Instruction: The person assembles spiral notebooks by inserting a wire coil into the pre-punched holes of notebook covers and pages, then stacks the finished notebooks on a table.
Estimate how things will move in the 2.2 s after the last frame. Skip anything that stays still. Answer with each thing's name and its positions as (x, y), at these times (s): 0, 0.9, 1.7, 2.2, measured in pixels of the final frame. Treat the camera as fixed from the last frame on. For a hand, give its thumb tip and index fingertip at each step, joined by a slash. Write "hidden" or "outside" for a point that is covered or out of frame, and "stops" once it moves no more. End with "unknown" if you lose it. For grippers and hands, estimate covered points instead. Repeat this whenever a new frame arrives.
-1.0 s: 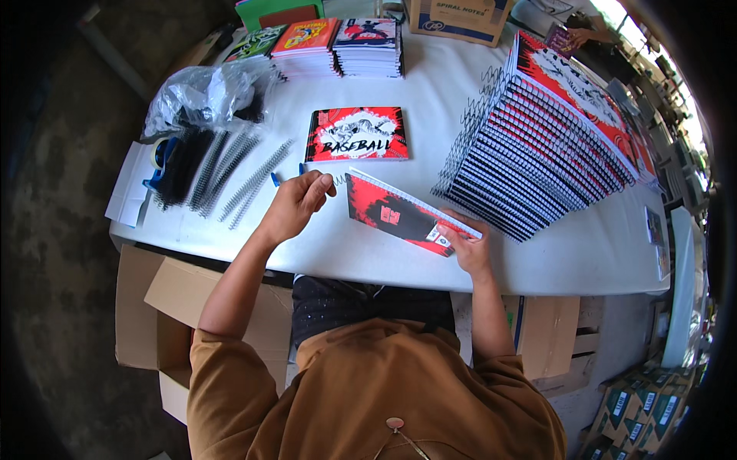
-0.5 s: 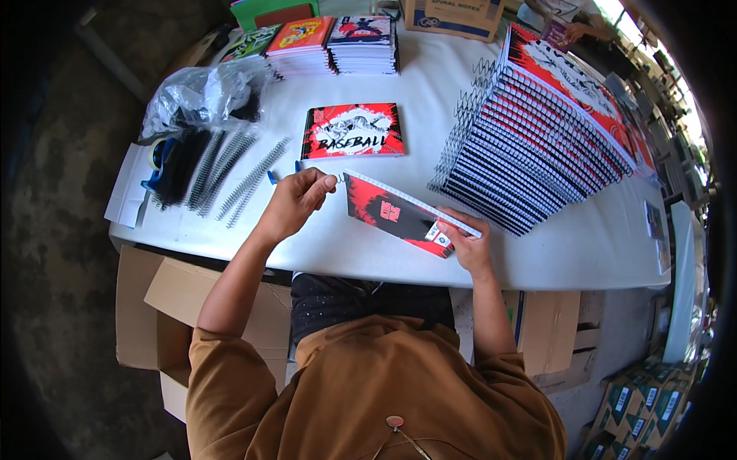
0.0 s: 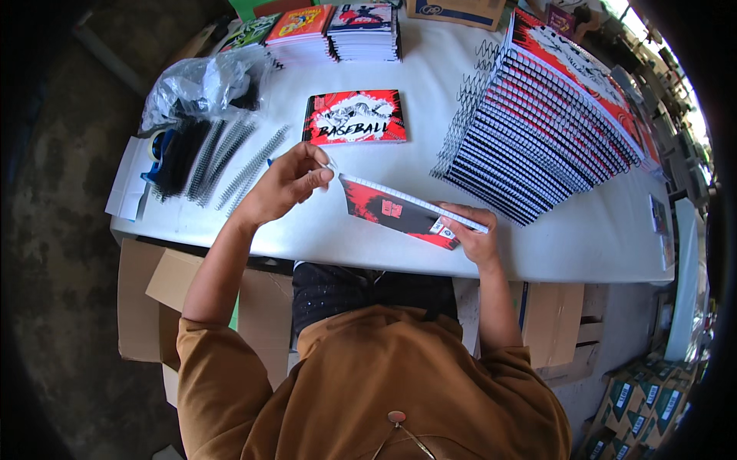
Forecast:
red and black notebook: (405, 213) (402, 216) (402, 212) (399, 233)
black wire coil: (329, 168) (297, 238) (260, 242) (256, 207)
left hand: (327, 166)/(324, 174) (324, 159)/(329, 189) (327, 175)/(326, 177) (347, 242)/(347, 234)
right hand: (444, 221)/(439, 206) (444, 228)/(436, 214) (442, 222)/(440, 203) (422, 219)/(437, 173)

